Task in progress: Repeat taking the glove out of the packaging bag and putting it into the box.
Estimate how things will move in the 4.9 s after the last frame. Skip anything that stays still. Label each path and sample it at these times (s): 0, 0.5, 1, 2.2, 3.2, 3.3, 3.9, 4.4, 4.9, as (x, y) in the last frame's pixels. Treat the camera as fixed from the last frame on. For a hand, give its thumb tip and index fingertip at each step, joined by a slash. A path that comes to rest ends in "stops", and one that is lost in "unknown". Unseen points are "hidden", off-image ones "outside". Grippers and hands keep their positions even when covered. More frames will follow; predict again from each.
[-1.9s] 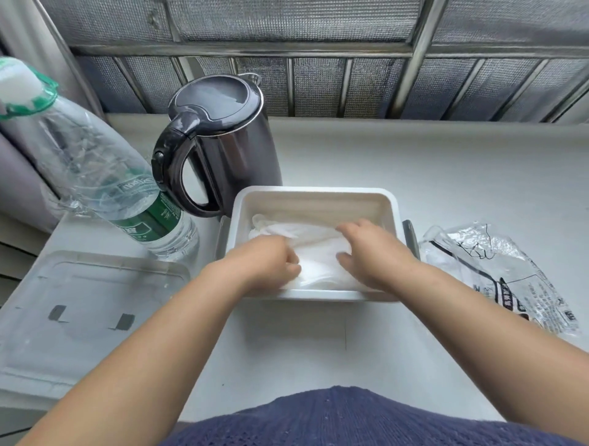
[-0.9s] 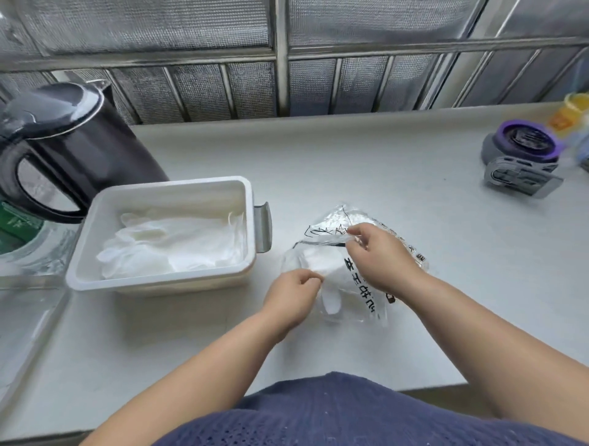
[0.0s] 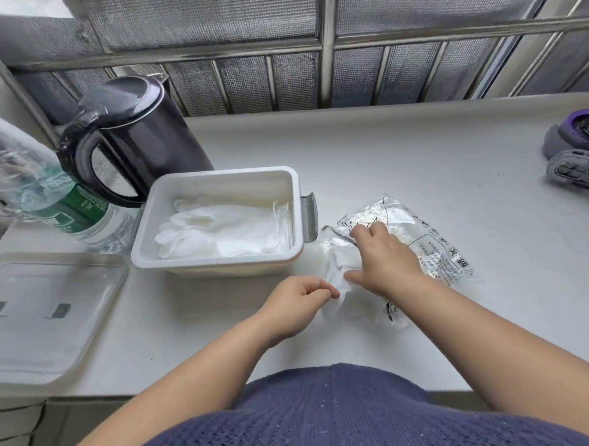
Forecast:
white disposable glove: (339, 280) (288, 270) (267, 252) (235, 240) (225, 231) (225, 231) (225, 231) (225, 231) hidden
white disposable glove: hidden (332, 322) (332, 322) (332, 322) (332, 322) (328, 319) (323, 299) (241, 257) (185, 243)
left hand: (327, 289)/(341, 295) (236, 227)/(247, 236) (248, 247)/(248, 227) (201, 250)/(220, 230) (303, 320)/(309, 299) (308, 320)/(311, 300) (293, 270)/(304, 286) (230, 261)/(248, 228) (160, 216)/(202, 214)
right hand: (346, 268)/(354, 234) (331, 243)/(321, 210) (274, 211)/(272, 208) (257, 242)/(265, 231) (343, 292)/(338, 269) (348, 297)/(339, 273) (319, 252)/(319, 242) (232, 231)/(245, 214) (170, 198)/(166, 208)

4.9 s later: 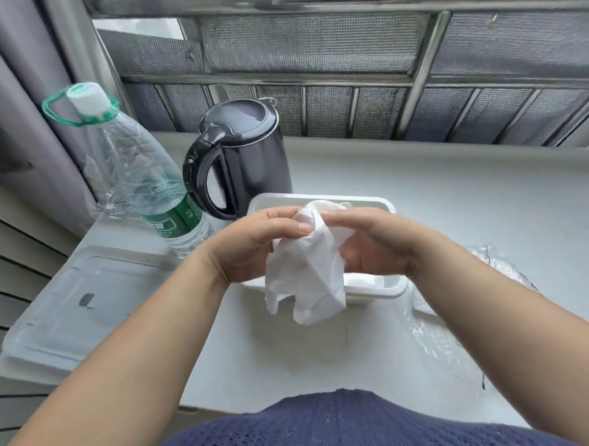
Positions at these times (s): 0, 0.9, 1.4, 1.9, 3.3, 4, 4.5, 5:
clear printed plastic packaging bag: (469, 303) (469, 303) (469, 303) (469, 303) (481, 299) (492, 302) (470, 296) (462, 286)
white disposable glove: (308, 262) (298, 237) (318, 254) (323, 253) (322, 258) stops
left hand: (311, 237)/(331, 237) (274, 202)/(270, 187) (300, 261)/(308, 261) (292, 254)/(296, 261) (437, 339)/(442, 324) (412, 314)/(415, 302) (424, 312)/(422, 317) (436, 319)/(436, 323)
right hand: (313, 220)/(290, 225) (338, 236)/(335, 214) (350, 246)/(345, 232) (375, 244)/(366, 250) (487, 300)/(479, 287) (476, 284)/(470, 295) (475, 283)/(468, 291) (476, 275)/(473, 289)

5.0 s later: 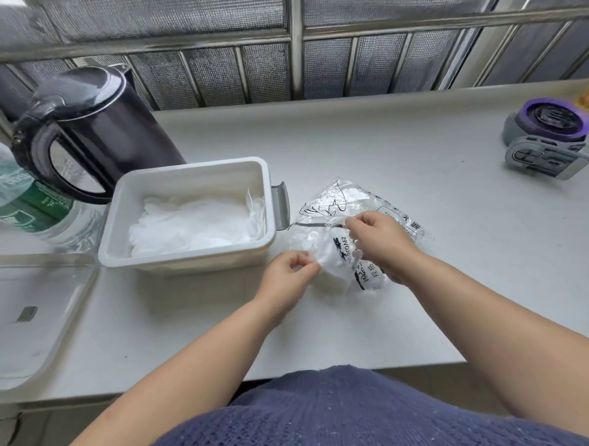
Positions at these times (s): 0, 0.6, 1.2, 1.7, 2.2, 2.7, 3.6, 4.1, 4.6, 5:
clear printed plastic packaging bag: (348, 232) (351, 229) (366, 221) stops
white disposable glove: (320, 253) (328, 279) (275, 263) (91, 243) (77, 210) (78, 181) (139, 211) (156, 205) (132, 201) (154, 212)
left hand: (318, 265)/(316, 268) (316, 272)/(309, 280) (246, 212)/(261, 210) (130, 225)/(186, 183) (130, 212)/(114, 175) (106, 184)/(119, 170) (135, 228)/(158, 225) (165, 221)/(176, 222) (178, 210)/(173, 214) (157, 217)/(163, 214)
right hand: (344, 218)/(343, 231) (338, 234)/(335, 230) (316, 208)/(322, 232) (197, 244)/(189, 242) (210, 192)/(218, 191) (212, 196)/(211, 195) (240, 223)/(226, 222) (239, 211)/(228, 210) (247, 202)/(234, 209) (240, 227)/(237, 223)

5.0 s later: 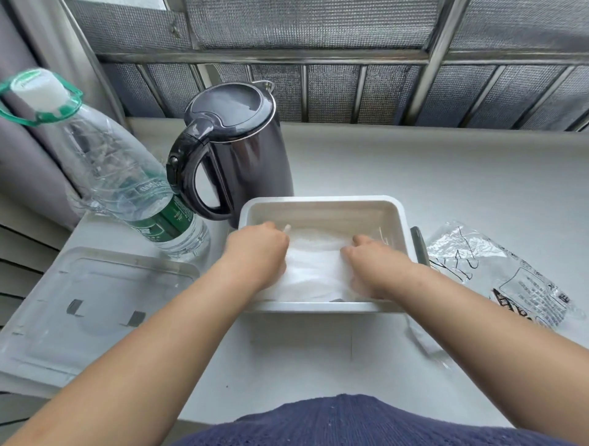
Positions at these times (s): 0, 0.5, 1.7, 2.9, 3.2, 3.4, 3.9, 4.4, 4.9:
clear printed plastic packaging bag: (494, 278) (494, 278) (463, 294) (499, 278) stops
white disposable glove: (315, 262) (317, 264) (365, 323) stops
white disposable glove: hidden hidden hidden (460, 375) (433, 362) (430, 358) (459, 407) (507, 371) (451, 394)
left hand: (279, 247)/(280, 242) (283, 269)/(284, 239) (435, 353)/(437, 339) (421, 277)/(417, 261) (393, 298)/(403, 290) (406, 321)/(404, 314) (416, 339)/(409, 335) (356, 348)/(339, 336) (404, 323)/(403, 289)
right hand: (359, 269)/(350, 261) (344, 272)/(342, 246) (500, 302)/(487, 292) (409, 311)/(437, 315) (403, 296)/(410, 314) (400, 303)/(402, 319) (407, 362)/(407, 347) (469, 287)/(473, 302) (420, 255)/(396, 282)

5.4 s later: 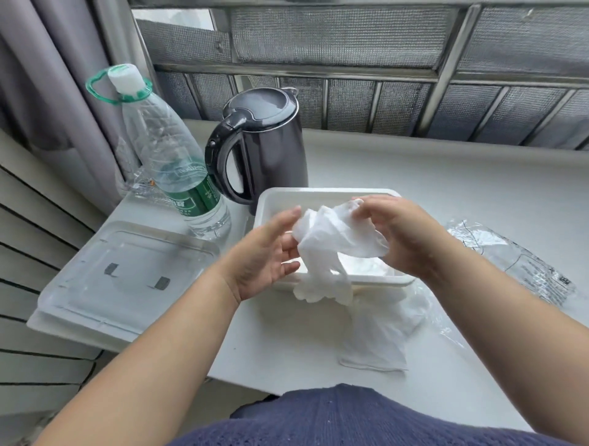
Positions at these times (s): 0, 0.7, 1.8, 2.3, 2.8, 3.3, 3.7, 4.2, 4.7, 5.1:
white disposable glove: (331, 244) (302, 192) (326, 239) (334, 255) (334, 255) (334, 255) (334, 255) hidden hidden hidden
white disposable glove: (382, 333) (382, 333) (382, 333) (382, 333) (385, 333) (393, 287) (333, 253) (300, 230) (317, 243) (328, 243)
left hand: (308, 218)/(321, 224) (278, 175)/(282, 179) (316, 243)/(317, 222) (354, 339)/(347, 313) (353, 334)/(365, 332) (369, 303)/(377, 274) (295, 277)/(301, 263) (280, 203)/(270, 179) (301, 260)/(314, 242) (311, 247)/(315, 234)
right hand: (346, 215)/(344, 210) (358, 163)/(358, 154) (354, 223)/(352, 207) (368, 348)/(367, 320) (388, 323)/(385, 329) (402, 242)/(395, 249) (373, 214)/(367, 204) (362, 210)/(350, 203) (337, 234)/(329, 220) (351, 232)/(348, 216)

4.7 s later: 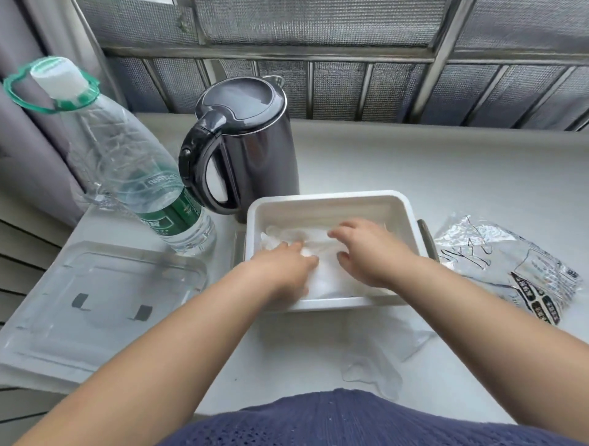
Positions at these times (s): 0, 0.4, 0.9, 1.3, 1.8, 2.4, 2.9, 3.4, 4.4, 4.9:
white disposable glove: (322, 262) (336, 263) (351, 295) (351, 295) (351, 295) (351, 295) (351, 295) (351, 295) hidden hidden
white disposable glove: (382, 351) (382, 351) (382, 351) (394, 367) (424, 357) (347, 296) (347, 256) (322, 212) (329, 259) (335, 266)
left hand: (304, 279)/(315, 256) (315, 264)/(316, 247) (360, 322)/(350, 331) (374, 384)/(345, 323) (402, 331)/(406, 318) (343, 299)/(338, 261) (299, 220)/(292, 218) (299, 219)/(302, 217) (323, 283)/(311, 269) (444, 295)/(450, 295)
right hand: (342, 247)/(330, 230) (357, 245)/(352, 224) (380, 335)/(386, 327) (398, 363)/(393, 361) (423, 312)/(388, 310) (341, 246)/(345, 245) (357, 203)/(364, 202) (362, 213)/(368, 184) (354, 257)/(347, 240) (474, 299)/(468, 248)

